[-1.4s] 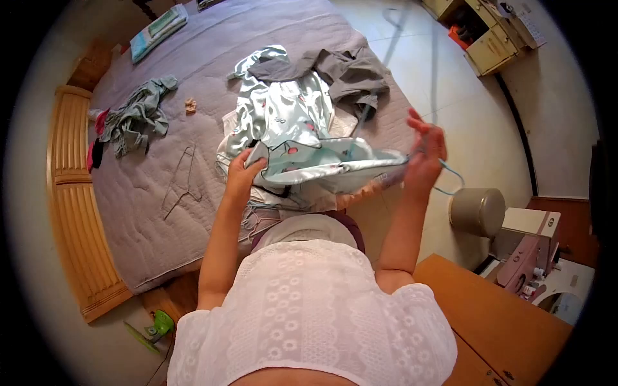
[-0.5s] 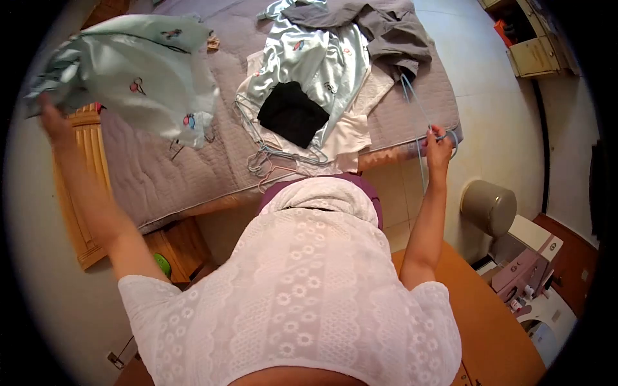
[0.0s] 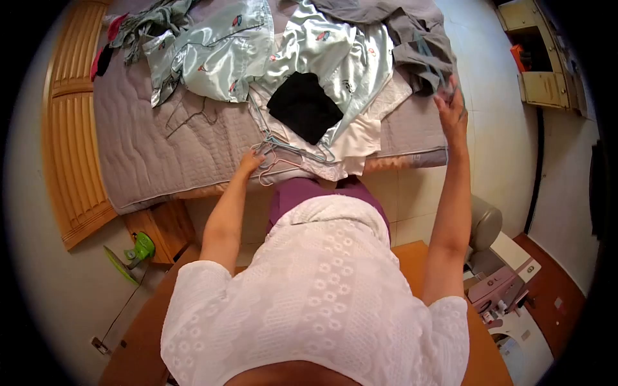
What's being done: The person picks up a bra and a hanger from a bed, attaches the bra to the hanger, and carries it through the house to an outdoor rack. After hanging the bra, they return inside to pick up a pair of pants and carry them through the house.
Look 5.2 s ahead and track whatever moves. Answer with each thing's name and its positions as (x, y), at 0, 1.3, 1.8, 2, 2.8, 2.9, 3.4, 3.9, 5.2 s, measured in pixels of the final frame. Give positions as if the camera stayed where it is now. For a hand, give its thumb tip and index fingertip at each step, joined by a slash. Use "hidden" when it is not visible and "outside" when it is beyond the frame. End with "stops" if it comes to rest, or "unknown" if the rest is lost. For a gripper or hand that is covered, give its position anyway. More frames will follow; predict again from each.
blue wire hanger: (439, 77) (377, 36) stops
black shorts: (304, 107) (323, 98) (473, 114) (423, 105) (423, 115) stops
gray wire hanger: (290, 140) (285, 114) (292, 114) (299, 110) (317, 156) (282, 157) hidden hidden hidden
turquoise wire hanger: (283, 143) (273, 123) (282, 124) (288, 121) (324, 104) (339, 93) (333, 108) (307, 140) (324, 142)
mint satin pajama pants: (338, 58) (338, 58) (338, 58) (338, 58) (346, 53) (354, 45) (369, 57) (346, 76) (347, 73)
left hand: (264, 155)/(255, 148) (258, 151)/(265, 146) (254, 149)/(263, 141) (248, 148)/(256, 142) (253, 162)/(258, 159) (237, 157)/(241, 153) (302, 132)/(298, 97) (304, 171)/(306, 164) (314, 162)/(315, 157)
right hand: (440, 92)/(448, 77) (357, 99)/(354, 98) (520, 131)/(510, 108) (412, 108)/(416, 96) (385, 97)/(382, 105) (406, 100)/(403, 108) (405, 115)/(401, 125) (352, 149)/(353, 143) (398, 138)/(388, 127)

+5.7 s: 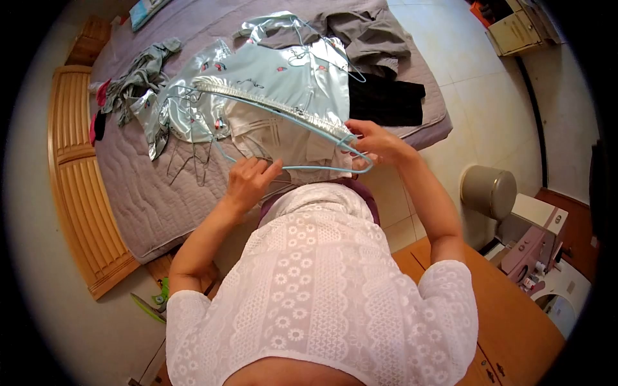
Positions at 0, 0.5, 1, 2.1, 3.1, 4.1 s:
turquoise wire hanger: (275, 145) (204, 124) (180, 136) (165, 127) (138, 166) (148, 174)
mint satin pajama pants: (290, 82) (306, 86) (302, 85) (305, 86) (391, 37) hidden
left hand: (274, 169)/(278, 162) (154, 127)/(169, 116) (125, 176)/(136, 179) (108, 162)/(104, 163) (161, 150)/(152, 142) unknown
right hand: (350, 145)/(335, 129) (343, 101)/(344, 99) (299, 129)/(291, 117) (308, 135)/(300, 131) (465, 1)/outside unknown

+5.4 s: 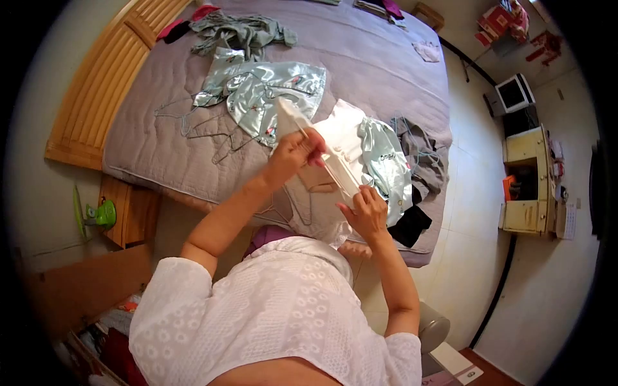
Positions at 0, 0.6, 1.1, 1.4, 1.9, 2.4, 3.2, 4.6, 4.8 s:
cream satin blouse: (333, 150) (342, 176) (396, 168) (396, 158) (389, 168) (395, 191) stops
pale pink hanger: (314, 150) (334, 181) (228, 86) (192, 99) (192, 99) (192, 99) (192, 99) hidden hidden
beige camisole bra: (317, 177) (317, 177) (317, 177) (317, 177) (317, 177) (354, 112) (492, 98) (457, 196) (489, 215)
blue-gray wire hanger: (295, 198) (295, 198) (295, 198) (295, 198) (295, 198) (354, 166) (451, 158) (387, 224) (383, 237)
white lace top: hidden hidden (328, 206) (328, 206) (328, 206) (322, 177) (359, 226) stops
pink wire hanger: (273, 212) (273, 212) (273, 212) (273, 212) (277, 205) (294, 194) hidden (268, 194) (268, 194)
left hand: (319, 137)/(323, 151) (307, 91)/(305, 95) (234, 58)/(242, 62) (243, 169)/(241, 171) (280, 206)/(274, 199) (292, 198)/(294, 195) (382, 158)/(377, 112) (401, 118)/(411, 57) (401, 172)/(407, 117)
right hand: (342, 201)/(358, 199) (370, 208)/(374, 206) (480, 185)/(471, 185) (419, 200)/(420, 199) (389, 216)/(394, 212) (346, 167)/(349, 145) (500, 179)/(494, 168) (423, 181)/(395, 152) (422, 180)/(408, 155)

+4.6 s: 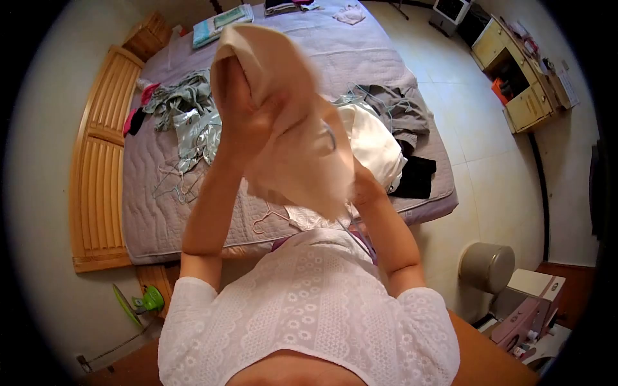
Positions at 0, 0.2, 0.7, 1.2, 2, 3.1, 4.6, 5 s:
beige camisole bra: (290, 125) (307, 118) (320, 152) (342, 158) (274, 82) (438, 124) (522, 187) (526, 211)
blue-gray wire hanger: (348, 188) (347, 202) (359, 235) (375, 230) (404, 185) (489, 158) (496, 210) (526, 193)
left hand: (288, 93)/(249, 45) (317, 136)/(294, 88) (292, 131)/(286, 114) (309, 175)/(322, 150) outside (472, 153)/(493, 138) (563, 203)/(565, 202) (562, 217)/(570, 220)
right hand: (350, 130)/(315, 122) (347, 130)/(326, 116) (337, 135)/(328, 132) (346, 130)/(327, 131) (430, 167)/(413, 171) (559, 182)/(551, 161) (556, 247)/(551, 240) (580, 227)/(571, 219)

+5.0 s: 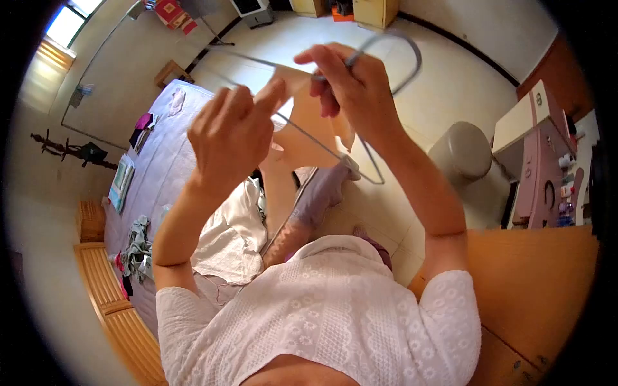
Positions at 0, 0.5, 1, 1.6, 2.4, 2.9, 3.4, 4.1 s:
beige camisole bra: (304, 130) (334, 165) (302, 129) (324, 79) (344, 30) outside outside outside
blue-gray wire hanger: (319, 101) (320, 113) (271, 43) (308, 20) (318, 18) (247, 16) (276, 19) (209, 20)
left hand: (263, 106)/(278, 84) (273, 71)/(276, 61) outside outside (313, 14)/(321, 22) (231, 10)/(233, 7) (277, 11)/(277, 12) (212, 20)/(210, 21)
right hand: (318, 48)/(305, 67) (338, 83)/(319, 73) (364, 134)/(329, 120) (342, 115)/(346, 94) (358, 35)/(353, 34) outside outside outside

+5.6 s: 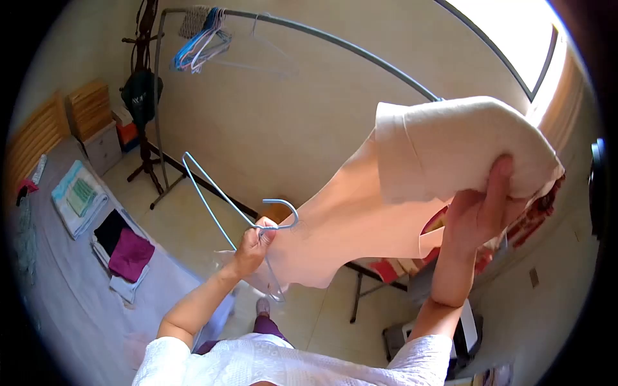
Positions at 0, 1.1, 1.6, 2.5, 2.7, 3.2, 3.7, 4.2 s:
beige camisole bra: (396, 188) (349, 114) (381, 102) (375, 106) (375, 106) (376, 125) (404, 141) (400, 85)
blue-gray wire hanger: (241, 222) (332, 86) (316, 89) (253, 206) (219, 289) (216, 345) outside (211, 372)
left hand: (275, 225)/(275, 233) (347, 63)/(349, 68) (335, 66)/(341, 74) (234, 200)/(236, 194) (197, 279)/(194, 271) (188, 348)/(182, 338) outside/(178, 375) (182, 374)/(180, 360)
right hand: (508, 162)/(531, 138) (394, 81)/(387, 63) (414, 82)/(410, 67) (288, 201)/(280, 202) (292, 189)/(285, 186) (356, 157)/(352, 151) (377, 159)/(379, 153) (434, 59)/(438, 50)

